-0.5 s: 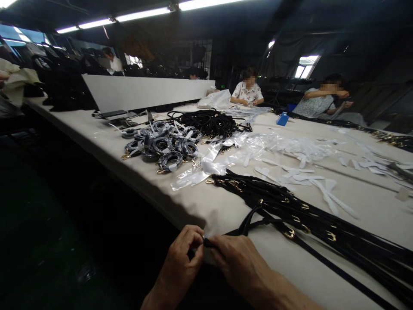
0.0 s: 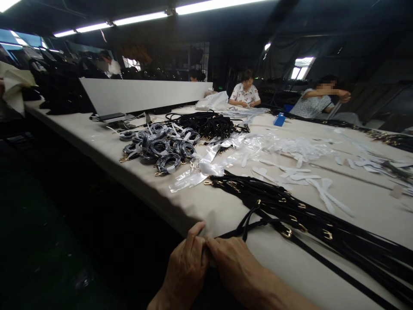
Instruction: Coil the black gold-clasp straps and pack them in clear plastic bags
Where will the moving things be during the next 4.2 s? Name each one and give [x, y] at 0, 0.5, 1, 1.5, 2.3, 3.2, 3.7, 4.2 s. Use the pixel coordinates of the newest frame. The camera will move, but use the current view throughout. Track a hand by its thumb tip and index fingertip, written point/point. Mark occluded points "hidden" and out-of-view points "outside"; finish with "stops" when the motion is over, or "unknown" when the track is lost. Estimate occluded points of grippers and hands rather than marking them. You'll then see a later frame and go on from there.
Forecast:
black strap with gold clasp: [235, 232] [246, 226] [244, 227] [243, 229] [244, 231] [233, 219] [245, 205] [185, 248]
clear plastic bag: [202, 237] [204, 232] [183, 239] [199, 235] [199, 231] [181, 220] [172, 227] [162, 234]
left hand: [200, 246]/[206, 249] [204, 245]/[207, 250] [209, 255]/[214, 255] [208, 243]/[202, 239] [208, 236]/[202, 241] [189, 227]/[193, 232] [202, 201]/[203, 208] [159, 231]/[159, 241]
right hand: [215, 255]/[206, 255] [208, 246]/[209, 245] [216, 249]/[206, 246] [213, 253]/[205, 252] [214, 248]/[203, 230] [253, 219]/[247, 213] [281, 205]/[267, 203] unknown

